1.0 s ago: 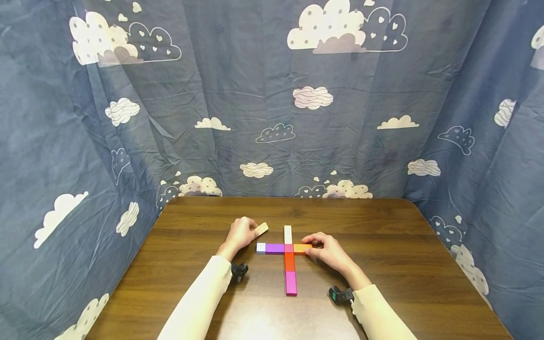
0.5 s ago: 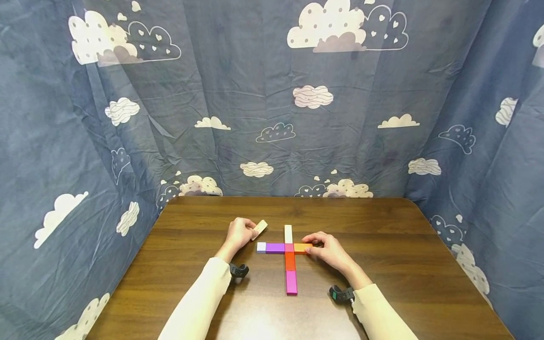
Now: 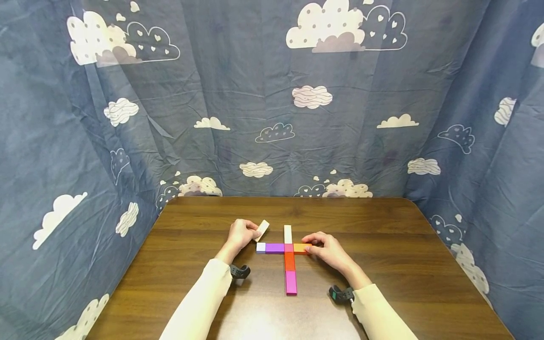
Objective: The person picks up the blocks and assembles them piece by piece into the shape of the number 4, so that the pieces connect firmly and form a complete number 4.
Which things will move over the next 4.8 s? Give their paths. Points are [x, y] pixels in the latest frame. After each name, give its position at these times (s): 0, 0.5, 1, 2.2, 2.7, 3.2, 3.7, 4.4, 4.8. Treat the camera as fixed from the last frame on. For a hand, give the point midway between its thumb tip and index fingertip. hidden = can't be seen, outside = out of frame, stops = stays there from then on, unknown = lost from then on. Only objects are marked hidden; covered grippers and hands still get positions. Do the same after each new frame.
left hand: [267, 231] [266, 231] [267, 231] [268, 232] [267, 232] [267, 231] [251, 221] stops

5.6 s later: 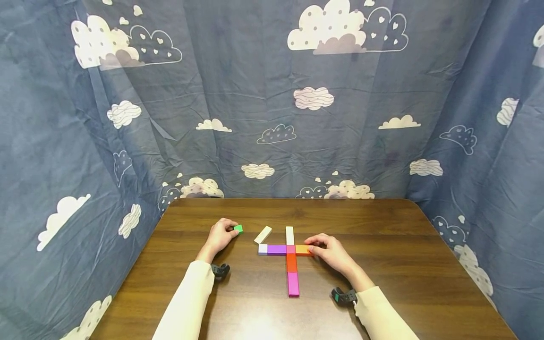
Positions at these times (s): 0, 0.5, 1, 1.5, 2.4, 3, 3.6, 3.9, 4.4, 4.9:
small green block: [238, 229] [239, 228] [240, 229] [246, 224] [267, 220] [269, 222] stops
left hand: [247, 228] [248, 228] [248, 227] [254, 222] [273, 218] [276, 219] stops

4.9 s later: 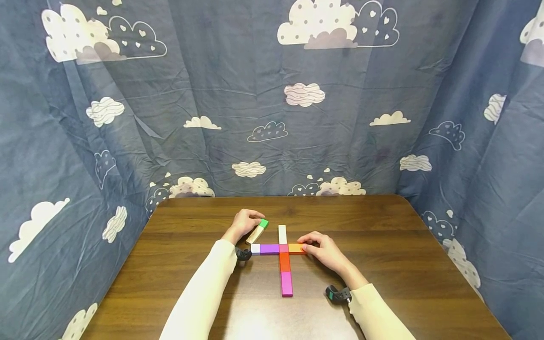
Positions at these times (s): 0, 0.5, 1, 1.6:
left hand: [270, 218] [266, 216] [258, 217] [245, 228]

